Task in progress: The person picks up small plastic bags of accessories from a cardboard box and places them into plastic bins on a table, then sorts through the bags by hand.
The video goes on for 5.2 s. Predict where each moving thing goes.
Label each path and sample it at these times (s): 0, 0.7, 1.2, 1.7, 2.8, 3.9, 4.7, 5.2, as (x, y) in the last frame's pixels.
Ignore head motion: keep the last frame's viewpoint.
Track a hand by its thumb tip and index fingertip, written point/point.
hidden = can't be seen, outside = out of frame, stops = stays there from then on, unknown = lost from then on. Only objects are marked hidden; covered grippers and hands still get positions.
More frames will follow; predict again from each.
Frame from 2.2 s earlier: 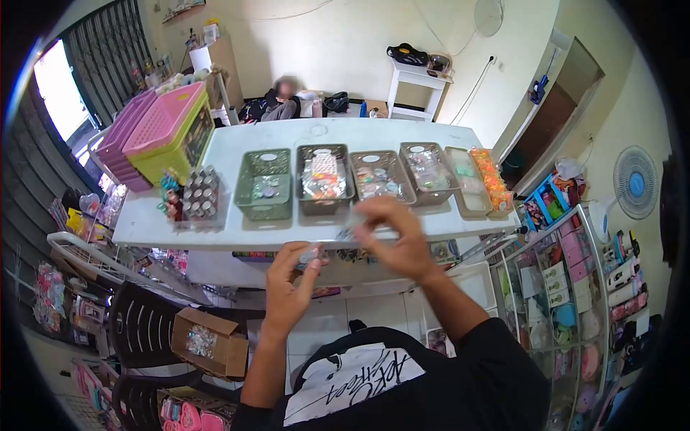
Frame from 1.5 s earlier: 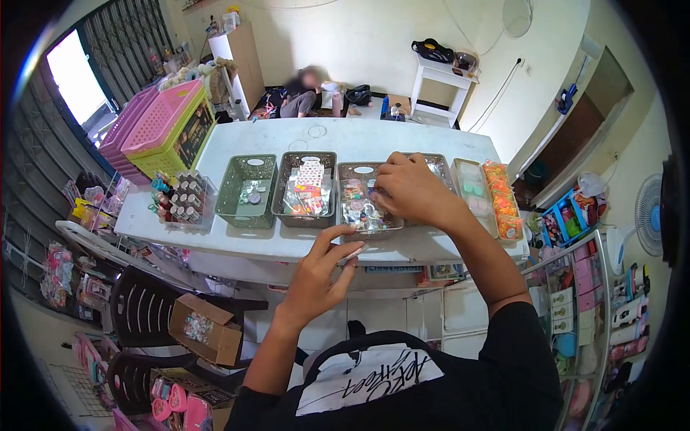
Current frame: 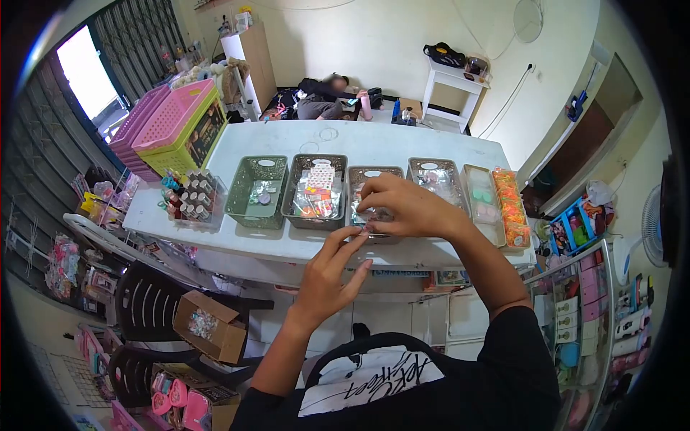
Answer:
clear bag with pink and pale blue accessories: hidden hidden hidden (213, 322) (202, 362) (171, 360) (272, 303) (338, 271)
clear bag with coral and teal accessories: hidden hidden hidden hidden (198, 326) (154, 331) (302, 284) (390, 220)
left hand: (367, 262)/(365, 236) (270, 412)/(276, 413) (272, 429)/(282, 429) (255, 409)/(263, 409) (202, 361)/(207, 364) (169, 361)/(173, 360) (267, 313)/(268, 299) (333, 280)/(331, 267)
right hand: (374, 227)/(367, 212) (345, 343)/(356, 341) (248, 340)/(256, 340) (217, 328)/(213, 322) (204, 329)/(202, 325) (160, 327)/(156, 326) (327, 279)/(315, 268) (396, 207)/(391, 196)

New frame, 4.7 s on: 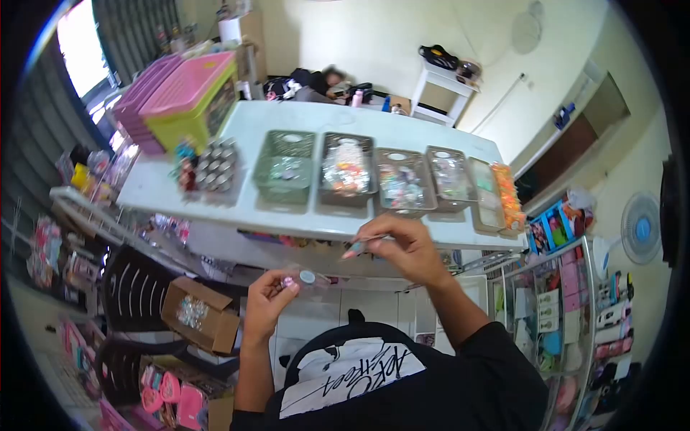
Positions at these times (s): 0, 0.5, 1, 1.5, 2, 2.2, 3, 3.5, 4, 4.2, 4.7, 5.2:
clear bag with pink and pale blue accessories: (300, 279) (371, 244) (409, 207) (461, 162) (452, 182) (453, 188) hidden hidden hidden hidden hidden hidden
clear bag with coral and teal accessories: (356, 249) (422, 196) (422, 196) (422, 196) (422, 196) (422, 196) hidden hidden hidden hidden hidden hidden
clear bag of pink and red accessories: hidden hidden hidden hidden hidden hidden hidden hidden hidden hidden (192, 312) (166, 322)
left hand: (295, 289)/(296, 275) (367, 252)/(365, 239) (400, 225)/(390, 197) (404, 228)/(408, 208) (406, 226)/(409, 207) (407, 227)/(412, 208) (283, 350)/(280, 349) outside (249, 418)/(256, 417) (265, 410)/(272, 410) (227, 386)/(231, 387) (160, 326)/(164, 325)
right hand: (374, 246)/(364, 235) (423, 185)/(419, 176) (425, 210)/(418, 189) (464, 161)/(458, 155) (456, 185)/(451, 178) (461, 191)/(454, 187) (315, 315)/(306, 314) (354, 334)/(358, 332) (202, 330)/(202, 329) (214, 319)/(213, 319) (196, 310)/(193, 307) (166, 319)/(162, 317)

